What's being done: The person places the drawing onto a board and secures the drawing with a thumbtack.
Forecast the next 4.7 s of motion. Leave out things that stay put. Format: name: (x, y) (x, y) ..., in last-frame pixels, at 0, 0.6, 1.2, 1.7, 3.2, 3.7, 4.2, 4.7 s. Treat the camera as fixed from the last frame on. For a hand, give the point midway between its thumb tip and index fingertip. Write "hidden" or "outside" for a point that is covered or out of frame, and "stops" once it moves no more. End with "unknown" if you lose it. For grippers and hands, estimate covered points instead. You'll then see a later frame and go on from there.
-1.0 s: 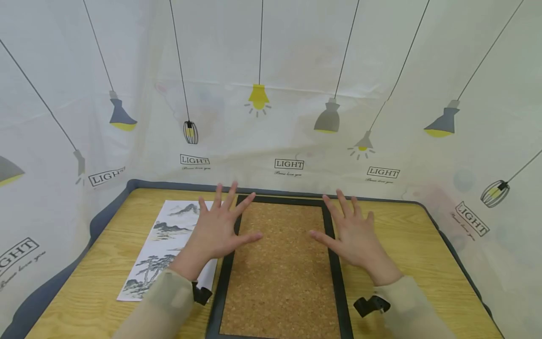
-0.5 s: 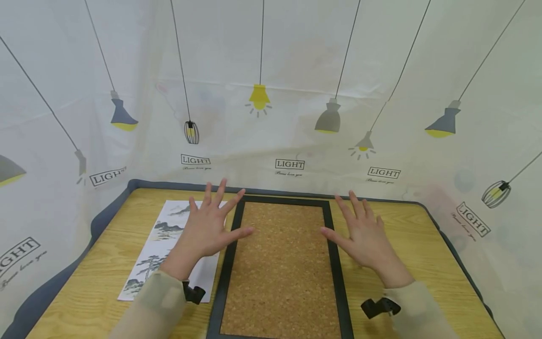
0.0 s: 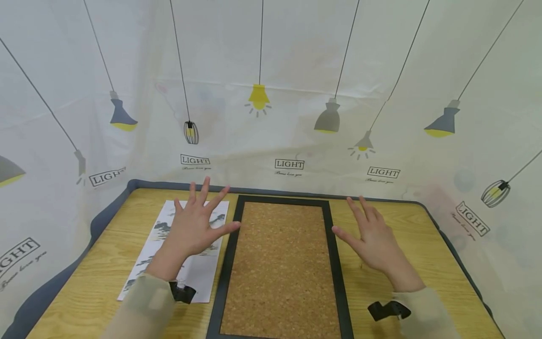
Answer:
ink landscape drawing on white paper: (182, 247) (182, 247) (182, 247) (182, 247) (182, 245) (182, 244) (183, 239) (180, 232)
small thumbtack: (361, 266) (361, 266) (361, 266) (361, 266) (357, 268) (358, 266) (363, 261) (364, 256)
right hand: (339, 210) (352, 210) (362, 215) (364, 228) (353, 262) (354, 261) (359, 255) (360, 250)

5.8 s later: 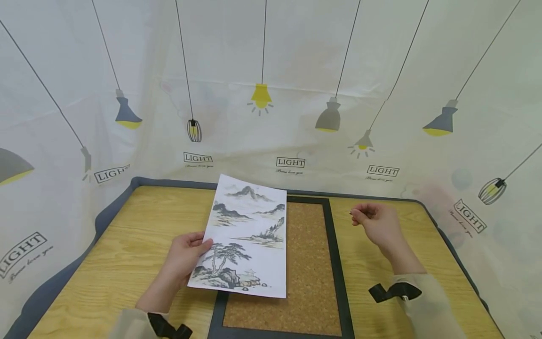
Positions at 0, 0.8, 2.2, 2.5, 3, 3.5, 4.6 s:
ink landscape drawing on white paper: (245, 235) (275, 245) (281, 252) stops
small thumbtack: (351, 214) (328, 199) (293, 205) stops
left hand: (215, 234) (244, 240) (251, 245) stops
right hand: (348, 209) (327, 197) (292, 203) stops

